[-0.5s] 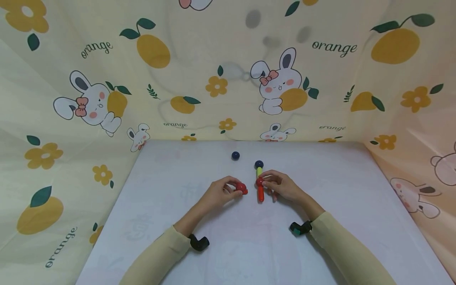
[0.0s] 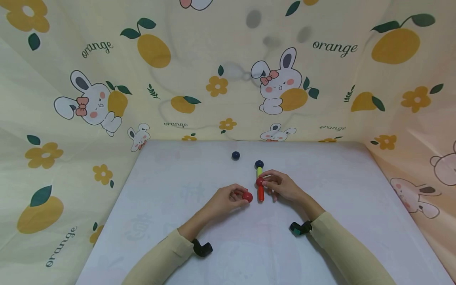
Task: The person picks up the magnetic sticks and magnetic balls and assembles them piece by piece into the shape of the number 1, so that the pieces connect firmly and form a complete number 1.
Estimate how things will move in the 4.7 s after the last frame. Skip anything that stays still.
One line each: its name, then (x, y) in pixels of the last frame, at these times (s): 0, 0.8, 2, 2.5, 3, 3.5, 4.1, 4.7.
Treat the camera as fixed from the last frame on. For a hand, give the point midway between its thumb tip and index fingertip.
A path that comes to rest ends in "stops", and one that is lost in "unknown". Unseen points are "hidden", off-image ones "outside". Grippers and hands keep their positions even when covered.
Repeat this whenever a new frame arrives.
red magnetic ball: (248, 197) (256, 206) (262, 205) stops
left hand: (252, 198) (260, 207) (264, 206) (264, 205) (263, 205) (263, 204) (263, 204) (259, 202)

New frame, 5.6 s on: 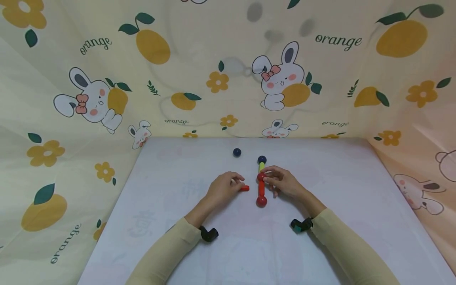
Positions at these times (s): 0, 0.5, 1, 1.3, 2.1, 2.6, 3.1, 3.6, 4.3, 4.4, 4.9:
red magnetic stick: (243, 188) (243, 188) (243, 189) (245, 194) (254, 211) (257, 213) stops
left hand: (248, 183) (248, 188) (248, 191) (251, 198) (259, 210) (262, 212) stops

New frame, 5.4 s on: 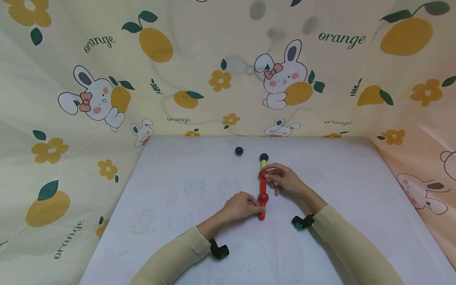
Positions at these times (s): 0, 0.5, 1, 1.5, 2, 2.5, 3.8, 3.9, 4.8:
left hand: (265, 210) (265, 209) (265, 210) (266, 209) (265, 208) (265, 207) (253, 189) (251, 184) (242, 155)
right hand: (268, 173) (268, 173) (267, 173) (268, 172) (271, 181) (270, 189) (266, 192) stops

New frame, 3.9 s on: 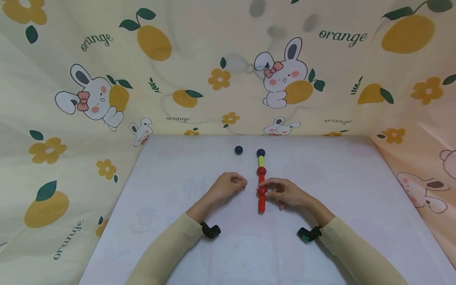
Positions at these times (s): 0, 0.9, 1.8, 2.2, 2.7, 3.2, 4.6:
dark blue magnetic ball: (239, 150) (239, 150) (239, 149) (236, 150) (237, 159) (242, 174) (252, 208)
left hand: (251, 183) (241, 154) (243, 150) (240, 151) (242, 160) (247, 175) (255, 208)

